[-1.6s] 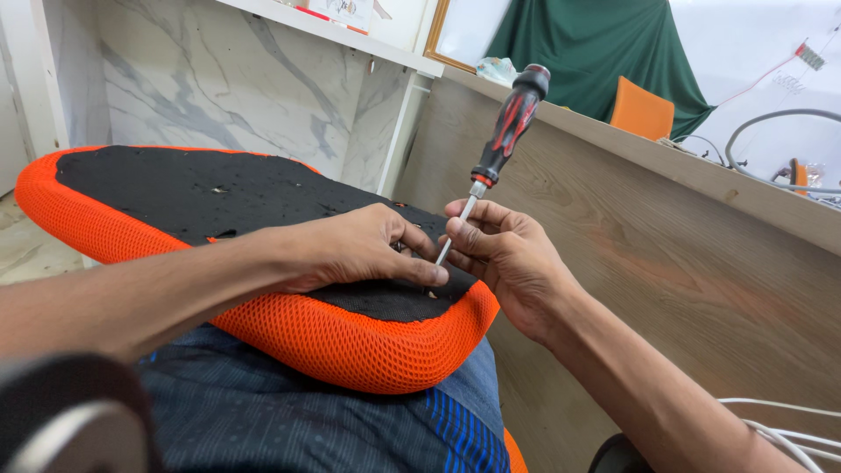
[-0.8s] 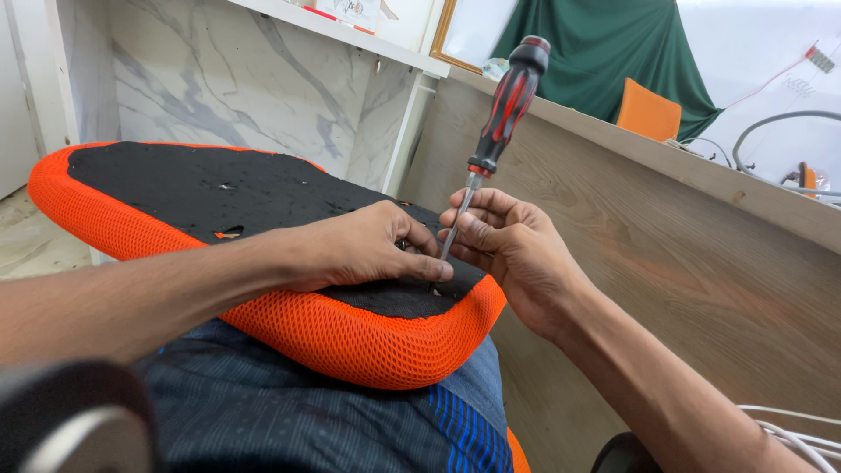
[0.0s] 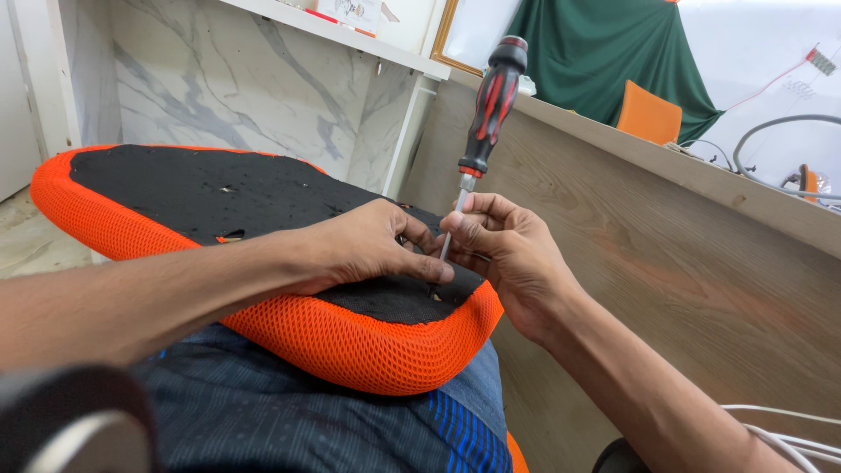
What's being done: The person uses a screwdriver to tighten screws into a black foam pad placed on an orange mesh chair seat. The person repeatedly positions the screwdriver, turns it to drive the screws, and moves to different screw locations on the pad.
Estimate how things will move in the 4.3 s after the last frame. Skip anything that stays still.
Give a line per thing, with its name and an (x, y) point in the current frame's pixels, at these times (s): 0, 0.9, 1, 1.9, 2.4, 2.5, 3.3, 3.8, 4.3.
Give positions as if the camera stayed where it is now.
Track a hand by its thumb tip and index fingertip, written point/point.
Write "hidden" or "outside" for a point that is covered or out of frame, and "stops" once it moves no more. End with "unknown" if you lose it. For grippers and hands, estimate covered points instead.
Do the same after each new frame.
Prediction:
red and black screwdriver: (473, 163) (471, 172) (484, 164) (489, 167) (486, 156) (499, 146) (389, 255) stops
left hand: (443, 283)/(440, 277) (439, 286)/(438, 280) (440, 279)/(444, 277) (439, 303)/(429, 291) (439, 305)/(420, 292) (443, 307)/(417, 290) (387, 270)/(379, 238) (388, 267)/(379, 239) (386, 272)/(389, 241)
right hand: (455, 217)/(458, 208) (446, 221)/(441, 212) (456, 214)/(456, 202) (456, 215)/(455, 201) (461, 195)/(450, 201) (482, 189)/(470, 194) (426, 257)/(415, 256) (418, 279)/(412, 281) (420, 252)/(412, 245)

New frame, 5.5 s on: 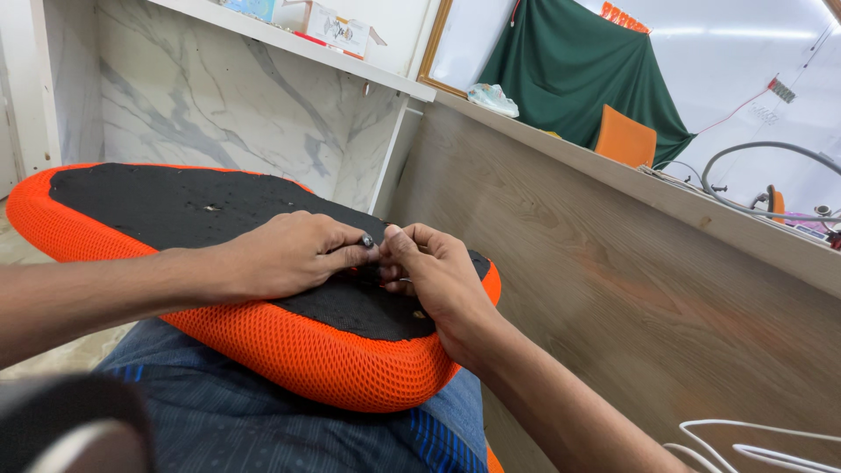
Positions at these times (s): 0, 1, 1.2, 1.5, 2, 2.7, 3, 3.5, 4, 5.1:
red and black screwdriver: (369, 272) (398, 242) (397, 242) (395, 236) (366, 264) (378, 265) stops
black screw: (367, 242) (327, 191) (328, 192) (331, 193) (352, 206) (369, 245) (370, 240) (369, 237) (369, 239) (379, 252)
black screw: hidden hidden hidden hidden (363, 269) (412, 298) (412, 302) (420, 281) stops
left hand: (370, 254)/(369, 260) (343, 189)/(342, 229) (345, 188)/(366, 219) (349, 188)/(372, 224) (355, 216)/(353, 248) (372, 253)/(352, 275) (376, 250)/(356, 273) (375, 245)/(355, 269) (374, 247)/(355, 271) (377, 261)/(366, 276)
right hand: (388, 228)/(378, 253) (299, 233)/(329, 227) (302, 236)/(337, 229) (303, 235)/(324, 238) (363, 295)/(353, 267) (427, 269)/(416, 271) (421, 282)/(415, 281) (397, 300)/(428, 304) (396, 303)/(410, 313) (397, 309)/(424, 308)

